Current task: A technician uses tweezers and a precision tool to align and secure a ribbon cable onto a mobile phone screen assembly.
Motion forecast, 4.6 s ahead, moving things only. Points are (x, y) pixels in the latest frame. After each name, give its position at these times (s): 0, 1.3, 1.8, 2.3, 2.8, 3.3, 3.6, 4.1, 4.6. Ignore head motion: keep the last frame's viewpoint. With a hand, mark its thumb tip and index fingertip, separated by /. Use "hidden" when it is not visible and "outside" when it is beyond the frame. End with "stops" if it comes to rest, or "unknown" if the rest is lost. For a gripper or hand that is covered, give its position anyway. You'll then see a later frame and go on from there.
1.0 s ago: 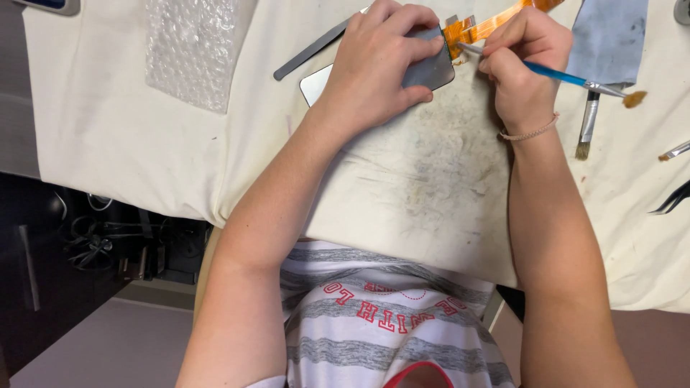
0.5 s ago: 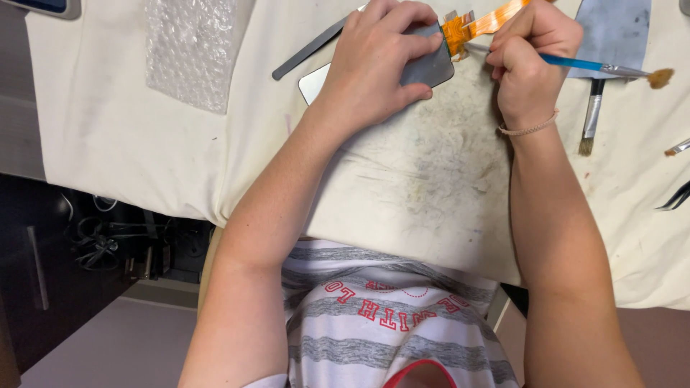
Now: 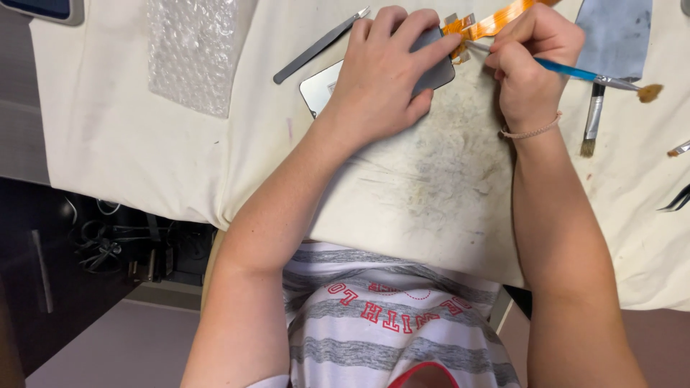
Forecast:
blue-handled double-ended brush: (561, 69) (571, 51) (567, 55) (580, 51) (590, 50) (594, 53) (604, 53) (611, 48) (616, 49)
right hand: (495, 56)/(499, 59) (506, 45)/(506, 41) (505, 43)/(510, 49) (518, 42)/(525, 44) (526, 45)/(533, 40) (535, 47)/(537, 44) (540, 40)/(556, 42) (551, 32)/(595, 13) (556, 27)/(607, 3)

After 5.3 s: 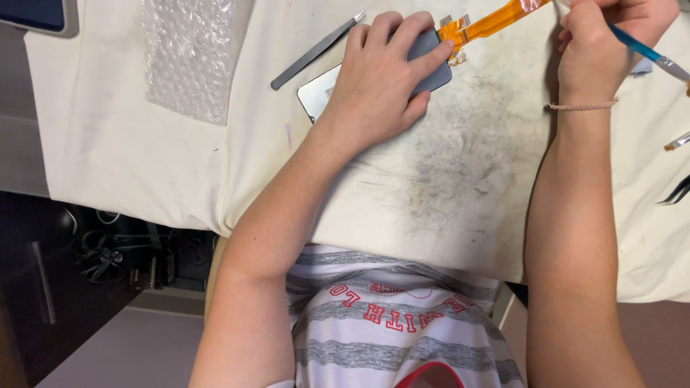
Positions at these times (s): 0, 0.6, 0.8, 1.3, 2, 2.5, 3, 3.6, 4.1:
blue-handled double-ended brush: (626, 39) (626, 38) (621, 37) (613, 43) (579, 57) (559, 67) (548, 61) (569, 51) (583, 47)
right hand: (573, 10)/(595, 20) (578, 10)/(596, 27) (570, 9)/(587, 22) (558, 28)/(554, 27) (524, 42)/(528, 40) (506, 49)/(510, 48) (499, 44)/(500, 42) (518, 34)/(518, 29) (533, 25)/(534, 19)

